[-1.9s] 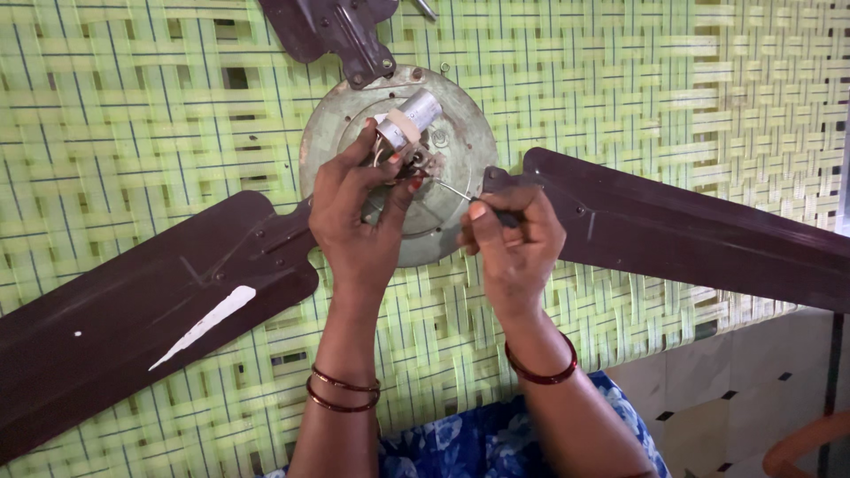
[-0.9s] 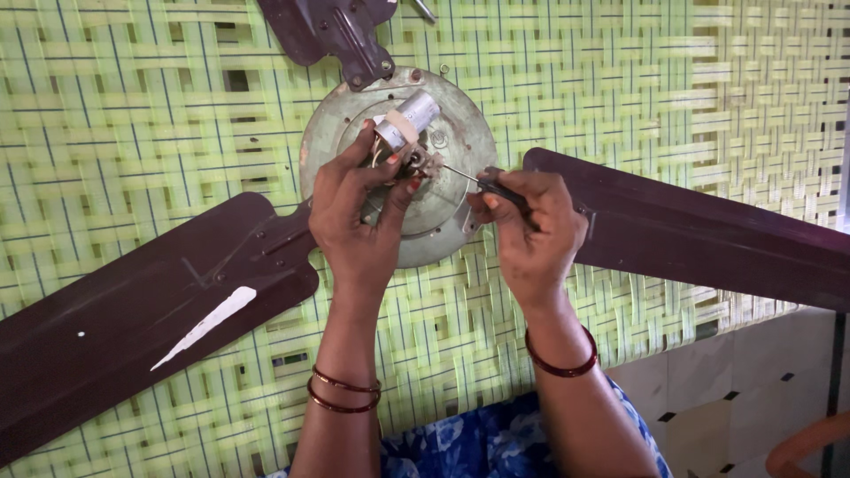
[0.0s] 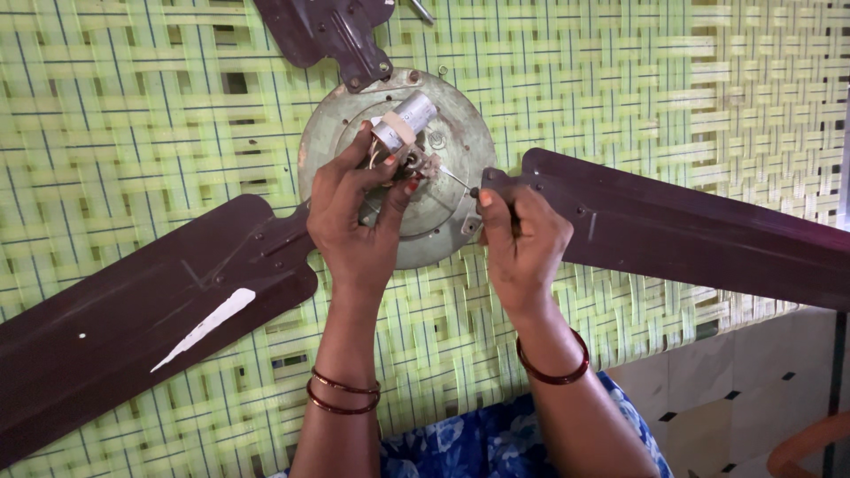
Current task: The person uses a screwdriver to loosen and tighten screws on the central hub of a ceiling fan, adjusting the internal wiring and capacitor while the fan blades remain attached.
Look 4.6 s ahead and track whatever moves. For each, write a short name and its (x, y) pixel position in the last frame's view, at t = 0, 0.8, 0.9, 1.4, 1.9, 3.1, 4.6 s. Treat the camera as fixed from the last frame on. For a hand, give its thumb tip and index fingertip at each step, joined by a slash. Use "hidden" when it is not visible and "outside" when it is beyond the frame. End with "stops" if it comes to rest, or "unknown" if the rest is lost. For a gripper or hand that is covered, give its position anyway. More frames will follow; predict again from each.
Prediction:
black-handled screwdriver: (475, 193) (476, 194) (475, 194) (478, 193) (476, 187) (488, 179) (443, 219)
left hand: (415, 182)/(392, 169) (415, 182)/(392, 169) (415, 182)/(392, 169) (416, 183)/(392, 167) (415, 182)/(391, 168) (389, 184)/(351, 145) (392, 186)/(373, 134)
right hand: (485, 193)/(485, 203) (481, 201)/(490, 195) (480, 201)/(488, 195) (485, 200)/(494, 196) (481, 188)/(484, 185) (499, 189)/(494, 175) (436, 224)/(450, 216)

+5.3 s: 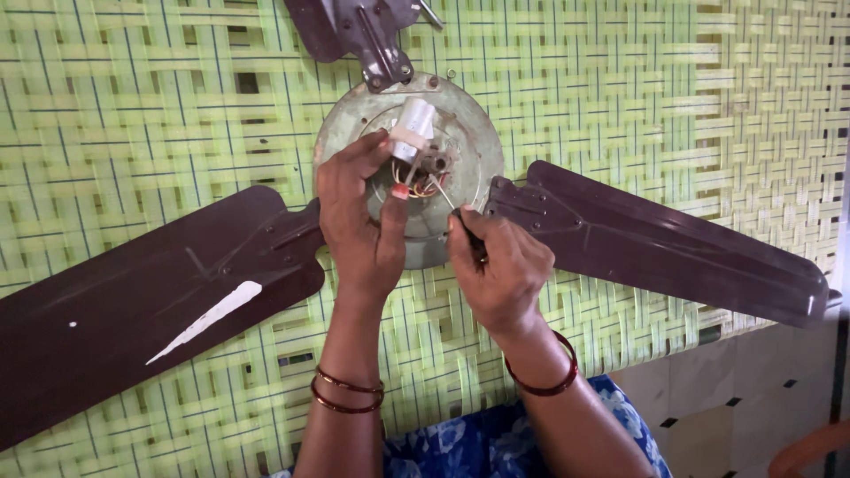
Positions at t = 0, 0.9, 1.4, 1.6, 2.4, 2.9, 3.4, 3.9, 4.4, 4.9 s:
black-handled screwdriver: (458, 215) (481, 188) (496, 164) (484, 168) (477, 169) (516, 179) (465, 155) (458, 170) (457, 162) (466, 158)
silver cylindrical capacitor: (413, 130) (391, 188) (391, 191) (399, 189) (402, 185) (393, 181) (396, 181) stops
left hand: (403, 183)/(386, 147) (387, 180)/(376, 156) (425, 196)/(361, 169) (419, 192)/(370, 171) (390, 181)/(370, 152) (426, 188)/(371, 151) (420, 194)/(376, 153) (423, 192)/(376, 152) (427, 193)/(376, 153) (432, 193)/(378, 153)
right hand: (451, 218)/(467, 214) (493, 195)/(490, 182) (508, 182)/(500, 174) (499, 186)/(490, 173) (489, 194)/(475, 179) (530, 197)/(517, 182) (448, 191)/(461, 167) (442, 198)/(445, 182) (448, 195)/(443, 178) (457, 182)/(452, 175)

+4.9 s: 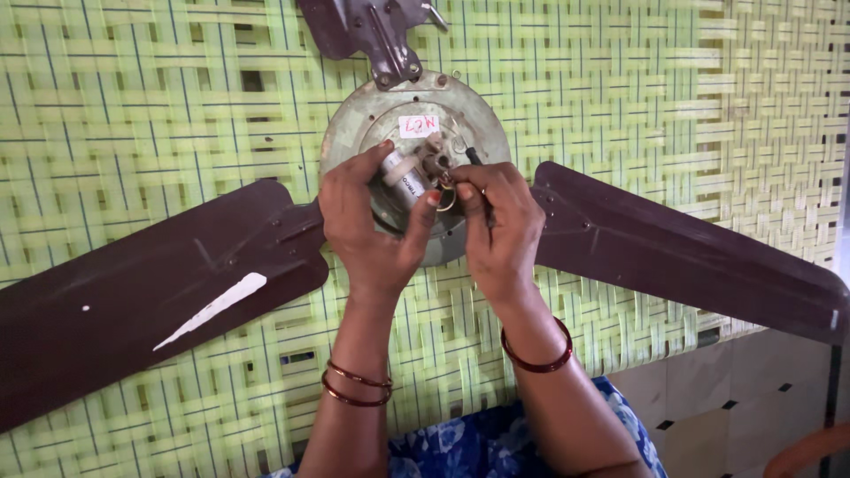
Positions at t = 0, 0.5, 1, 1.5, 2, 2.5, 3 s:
black-handled screwdriver: (471, 155) (463, 161) (456, 155) (506, 161) (488, 191) (479, 191) (478, 191)
silver cylindrical capacitor: (406, 177) (411, 182) (411, 185) (407, 185) (411, 191) stops
left hand: (438, 189)/(385, 149) (437, 198)/(390, 154) (444, 201)/(390, 154) (442, 198)/(384, 162) (452, 202)/(382, 170) (455, 203)/(385, 172) (453, 204)/(388, 166)
right hand: (462, 179)/(457, 172) (449, 187)/(453, 178) (454, 184)/(455, 173) (514, 178)/(521, 161) (500, 203)/(503, 185) (489, 202)/(492, 187) (482, 200)/(490, 191)

